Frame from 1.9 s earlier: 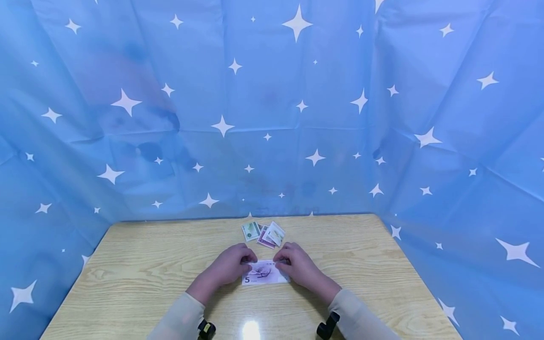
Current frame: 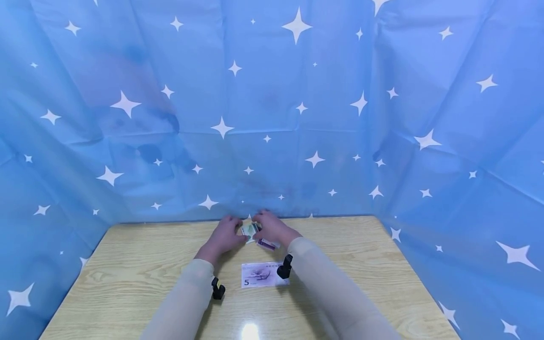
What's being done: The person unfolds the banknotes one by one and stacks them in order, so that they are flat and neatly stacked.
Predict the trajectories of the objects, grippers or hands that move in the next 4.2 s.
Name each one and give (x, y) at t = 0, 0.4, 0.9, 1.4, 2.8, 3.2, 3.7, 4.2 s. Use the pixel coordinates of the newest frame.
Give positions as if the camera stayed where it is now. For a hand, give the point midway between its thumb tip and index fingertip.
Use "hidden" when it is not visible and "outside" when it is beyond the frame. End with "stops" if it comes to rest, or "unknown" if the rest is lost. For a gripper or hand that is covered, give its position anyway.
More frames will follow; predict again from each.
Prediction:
green banknote: (249, 230) (249, 230) (248, 229) (250, 230) (251, 229) (255, 234) (263, 244) (266, 247)
left hand: (251, 231) (252, 232) (252, 232) (252, 229) (251, 226) (256, 230) (264, 238) (267, 241)
right hand: (259, 229) (257, 231) (258, 231) (259, 223) (268, 232) (271, 239) (275, 235) (276, 239)

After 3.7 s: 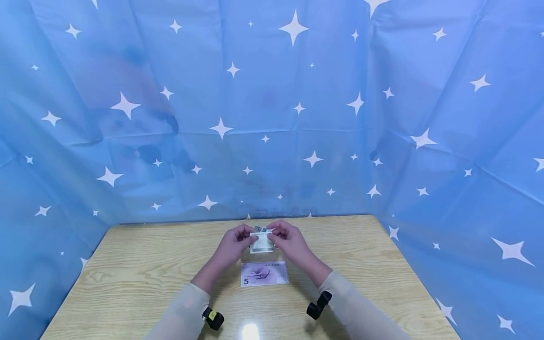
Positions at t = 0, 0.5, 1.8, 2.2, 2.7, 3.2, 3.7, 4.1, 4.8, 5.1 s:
green banknote: (262, 243) (265, 246) (263, 250) (263, 251) (263, 252) (266, 253) (270, 253) (270, 253) (267, 254) (266, 256)
left hand: (263, 237) (266, 240) (266, 242) (265, 243) (266, 244) (266, 246) (264, 245) (262, 245) stops
right hand: (274, 234) (275, 238) (275, 242) (275, 245) (278, 246) (280, 248) (283, 246) stops

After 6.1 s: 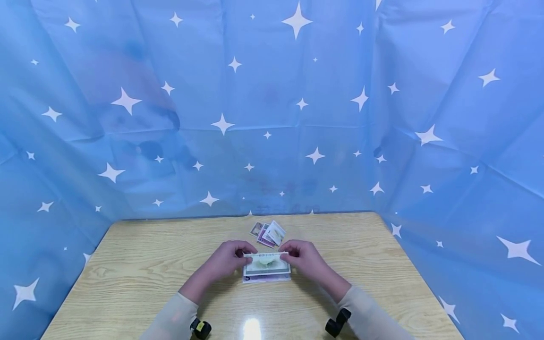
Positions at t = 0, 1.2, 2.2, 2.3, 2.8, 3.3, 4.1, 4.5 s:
left hand: (261, 258) (261, 265) (258, 266) (258, 266) (258, 262) (266, 239) (280, 228) (280, 232)
right hand: (286, 256) (286, 262) (284, 264) (284, 264) (285, 262) (290, 244) (287, 237) (285, 237)

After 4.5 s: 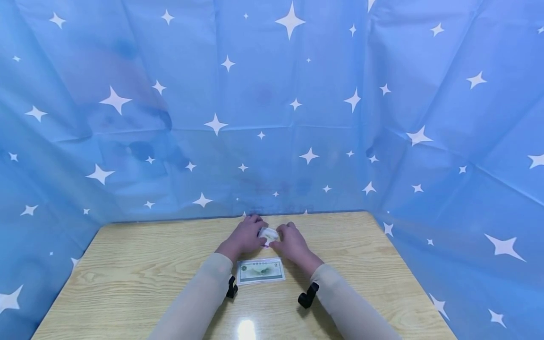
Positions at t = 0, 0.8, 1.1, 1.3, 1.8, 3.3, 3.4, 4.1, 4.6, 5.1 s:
white banknote marked 1: (269, 234) (268, 236) (268, 236) (267, 236) (264, 245) (261, 257) stops
left hand: (274, 232) (274, 234) (273, 231) (272, 230) (268, 237) (264, 249) stops
right hand: (279, 237) (281, 235) (283, 232) (282, 231) (278, 238) (275, 249) (274, 249) (272, 253) (274, 257) (275, 257)

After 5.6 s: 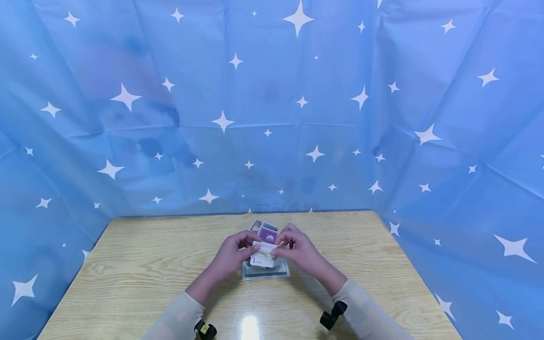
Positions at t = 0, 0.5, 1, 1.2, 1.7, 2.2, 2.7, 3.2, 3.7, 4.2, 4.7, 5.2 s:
white banknote marked 1: (264, 254) (271, 255) (270, 255) (269, 253) (266, 252) (264, 251) (264, 252) (264, 260) (264, 263) stops
left hand: (267, 245) (266, 244) (263, 243) (260, 243) (256, 243) (255, 243) (255, 244) (257, 254) (256, 256) (257, 258) stops

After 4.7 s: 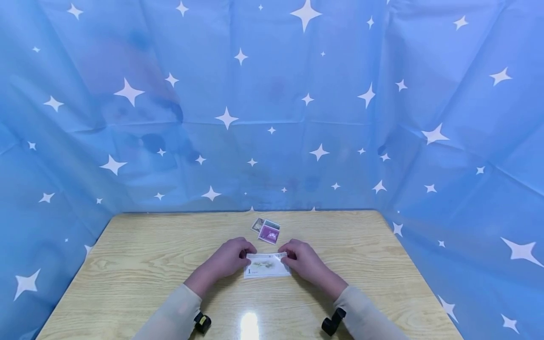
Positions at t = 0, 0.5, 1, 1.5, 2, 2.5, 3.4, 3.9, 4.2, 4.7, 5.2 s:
magenta banknote: (269, 234) (269, 234) (269, 234) (269, 234) (271, 233) (271, 233) (269, 234) (267, 242) (266, 247) stops
left hand: (260, 258) (259, 259) (259, 258) (265, 245) (276, 230) (275, 232) (273, 229) (270, 236) (268, 240) stops
right hand: (286, 257) (286, 257) (286, 256) (286, 245) (281, 233) (280, 236) (282, 231) (280, 237) (279, 241) stops

